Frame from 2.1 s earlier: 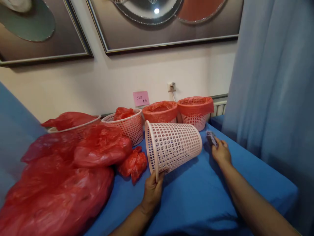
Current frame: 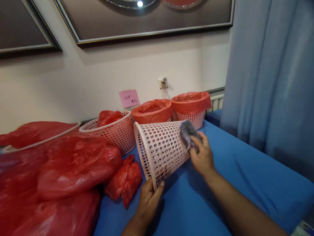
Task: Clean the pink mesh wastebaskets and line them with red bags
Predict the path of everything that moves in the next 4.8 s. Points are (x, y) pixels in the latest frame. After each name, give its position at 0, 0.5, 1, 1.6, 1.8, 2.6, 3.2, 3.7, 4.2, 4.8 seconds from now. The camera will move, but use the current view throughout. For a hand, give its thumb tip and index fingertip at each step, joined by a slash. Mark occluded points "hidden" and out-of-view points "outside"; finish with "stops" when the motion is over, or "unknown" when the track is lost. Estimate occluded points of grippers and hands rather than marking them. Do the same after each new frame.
pink mesh wastebasket: (162, 149) (161, 148) (163, 143) (164, 144) (166, 146) (164, 147) (164, 149) (164, 148) (168, 143) (164, 144)
gray cleaning cloth: (189, 134) (171, 151) (158, 165) (160, 161) (165, 157) (201, 135) (195, 133) (174, 144) (163, 164) (165, 155)
left hand: (165, 181)/(167, 173) (167, 189)/(174, 176) (169, 185)/(170, 172) (170, 186)/(173, 178) (162, 181)/(163, 173) (164, 188)/(174, 174) (164, 179)/(166, 171) (168, 182)/(174, 174) (171, 183)/(173, 178) (172, 185)/(176, 177)
right hand: (192, 148)/(188, 139) (183, 162)/(174, 153) (172, 184)/(159, 179) (175, 177)/(164, 169) (174, 180)/(162, 176) (199, 139)/(199, 131) (196, 143)/(194, 134) (184, 160)/(178, 150) (176, 190)/(164, 181) (177, 176)/(169, 165)

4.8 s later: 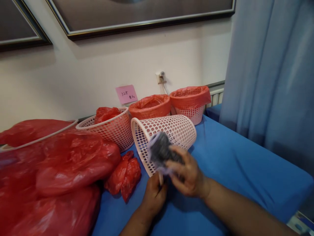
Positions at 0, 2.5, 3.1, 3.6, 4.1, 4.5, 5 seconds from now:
gray cleaning cloth: (162, 151) (199, 128) (198, 127) (180, 133) (160, 156) (188, 128) (201, 130)
left hand: (170, 180)/(173, 173) (169, 175)/(172, 166) (169, 174)/(176, 164) (165, 174)/(167, 168) (169, 180)/(174, 173) (171, 182)/(178, 165) (167, 177)/(171, 167)
right hand: (174, 172)/(165, 161) (196, 136)/(196, 126) (197, 135)/(196, 126) (191, 147)/(185, 137) (176, 168)/(164, 162) (191, 142)/(188, 132) (197, 136)/(195, 129)

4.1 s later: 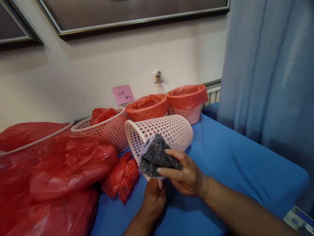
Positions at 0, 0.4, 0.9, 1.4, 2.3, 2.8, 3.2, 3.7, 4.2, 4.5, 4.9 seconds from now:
pink mesh wastebasket: (158, 139) (156, 144) (159, 146) (155, 143) (157, 145) (156, 145) (156, 143) (159, 145) (158, 139) (157, 144) (160, 139)
gray cleaning cloth: (156, 157) (185, 127) (198, 129) (166, 145) (194, 129) (173, 137) (170, 140) (195, 129) (160, 154) (197, 131) (159, 160)
left hand: (167, 181)/(171, 173) (168, 182)/(176, 165) (165, 177)/(168, 167) (166, 180)/(171, 167) (167, 180)/(171, 166) (169, 181)/(175, 166) (170, 181)/(177, 167) (166, 179)/(169, 166) (167, 180)/(172, 171) (167, 180)/(172, 163) (168, 181)/(171, 171)
right hand: (173, 169)/(161, 163) (189, 142)/(185, 131) (195, 136)/(192, 128) (180, 158)/(171, 148) (193, 135)/(192, 127) (184, 153)/(175, 144) (182, 157)/(173, 148) (195, 136)/(192, 127) (178, 163)/(167, 157) (195, 134)/(193, 127) (176, 178)/(162, 175)

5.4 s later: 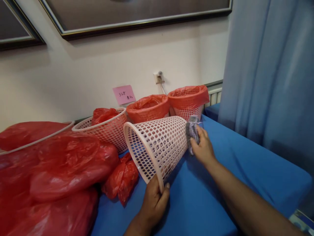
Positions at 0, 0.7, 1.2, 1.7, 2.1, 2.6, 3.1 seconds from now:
pink mesh wastebasket: (156, 147) (158, 144) (157, 145) (165, 140) (156, 147) (157, 144) (163, 141)
gray cleaning cloth: (192, 132) (189, 130) (193, 131) (150, 161) (184, 130) (193, 129) (154, 169)
left hand: (168, 182)/(170, 167) (166, 185)/(173, 172) (158, 179)/(163, 169) (161, 182)/(166, 173) (166, 187)/(172, 168) (159, 181)/(164, 169) (163, 181)/(163, 171)
right hand: (193, 139)/(193, 126) (191, 140)/(190, 127) (192, 139)/(191, 129) (161, 181)/(146, 179) (183, 143)/(182, 132) (191, 135)/(189, 127) (169, 186)/(156, 188)

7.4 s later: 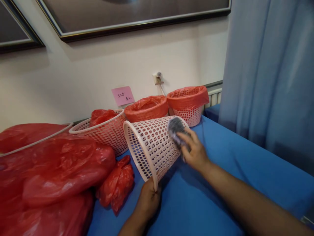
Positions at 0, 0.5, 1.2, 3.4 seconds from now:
gray cleaning cloth: (177, 132) (155, 164) (157, 156) (153, 169)
right hand: (185, 146)/(179, 136) (174, 189)/(158, 183) (174, 175)/(161, 167) (173, 189)/(157, 184)

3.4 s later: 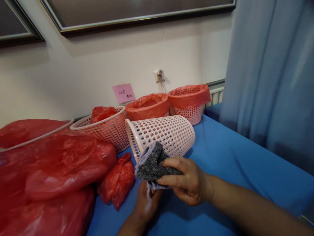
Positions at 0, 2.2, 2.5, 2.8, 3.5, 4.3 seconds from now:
pink mesh wastebasket: hidden (162, 141) (155, 144) (158, 141) (157, 142) (155, 148)
gray cleaning cloth: (154, 166) (164, 155) (189, 127) (158, 162) (158, 163) (174, 136)
right hand: (174, 185)/(158, 180) (181, 170)/(168, 163) (192, 137)/(188, 127) (177, 180)/(163, 175) (178, 185)/(161, 181) (185, 152)/(176, 142)

